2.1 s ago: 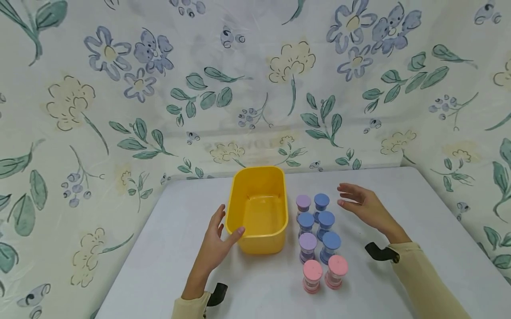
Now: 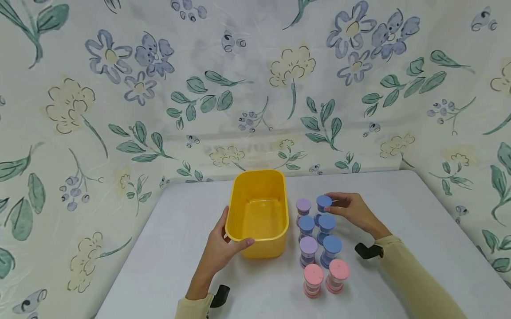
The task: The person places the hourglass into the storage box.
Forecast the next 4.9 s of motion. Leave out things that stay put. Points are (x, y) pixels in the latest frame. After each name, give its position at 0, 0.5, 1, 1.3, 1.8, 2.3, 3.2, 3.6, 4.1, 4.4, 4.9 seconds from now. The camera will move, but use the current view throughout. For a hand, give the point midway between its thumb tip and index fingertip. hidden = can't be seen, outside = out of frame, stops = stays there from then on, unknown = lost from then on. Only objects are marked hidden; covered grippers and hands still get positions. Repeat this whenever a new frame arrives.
blue hourglass: (323, 211) (325, 201) (323, 193) (322, 188) (315, 181) (303, 176) (276, 170) (263, 170) (254, 181) (251, 186) (250, 195)
right hand: (310, 202) (313, 193) (313, 184) (311, 179) (302, 171) (291, 166) (264, 158) (249, 161) (239, 173) (237, 179) (237, 187)

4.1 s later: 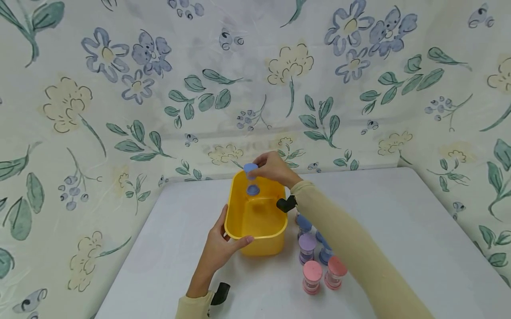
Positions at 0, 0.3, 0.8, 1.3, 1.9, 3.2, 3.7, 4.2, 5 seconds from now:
blue hourglass: (252, 179) (250, 184) (248, 194) (249, 197) stops
right hand: (238, 171) (235, 178) (236, 186) (237, 191) (238, 193) (235, 175) (252, 166) (277, 173) (315, 190)

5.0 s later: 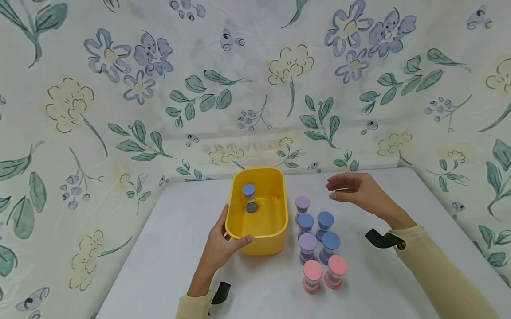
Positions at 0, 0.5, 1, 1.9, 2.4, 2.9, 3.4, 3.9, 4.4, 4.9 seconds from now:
blue hourglass: (324, 225) (324, 225) (324, 225) (324, 226) (328, 220) (333, 208) (332, 199) (326, 189) (307, 185) (289, 183)
right hand: (315, 189) (316, 206) (314, 215) (311, 219) (315, 213) (319, 201) (317, 192) (311, 182) (296, 175) (276, 171)

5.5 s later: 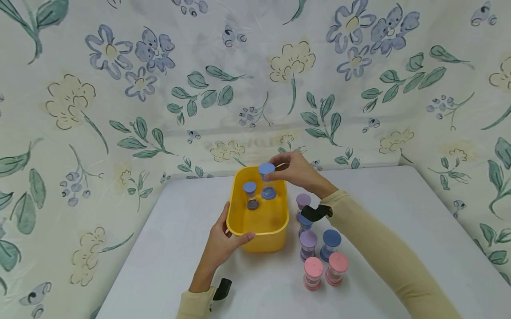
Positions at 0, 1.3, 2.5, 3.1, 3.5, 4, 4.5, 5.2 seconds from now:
blue hourglass: (268, 181) (252, 193) (246, 206) stops
right hand: (253, 171) (235, 185) (233, 200) (233, 202) (234, 203) (235, 198) (242, 179) (275, 173)

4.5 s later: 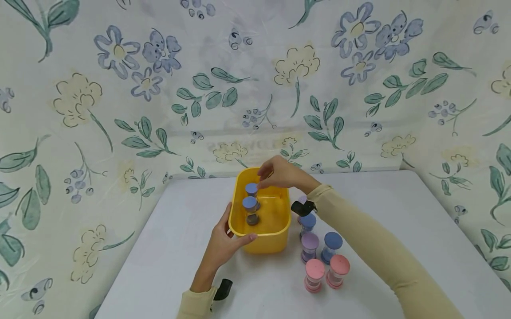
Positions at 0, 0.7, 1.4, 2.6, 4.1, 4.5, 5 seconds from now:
blue hourglass: (331, 247) (331, 247) (331, 247) (331, 247) (338, 235) (339, 216) (328, 196)
right hand: (246, 181) (279, 176) (308, 195) (322, 229) (324, 229) (327, 210) (317, 188)

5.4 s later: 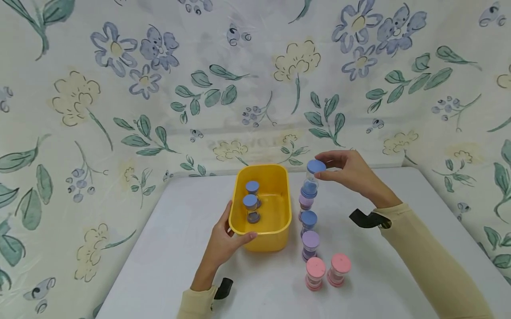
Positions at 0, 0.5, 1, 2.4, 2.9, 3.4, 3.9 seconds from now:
blue hourglass: (312, 179) (291, 170) (277, 171) (268, 191) (269, 194) stops
right hand: (301, 167) (279, 159) (263, 162) (251, 184) (252, 191) stops

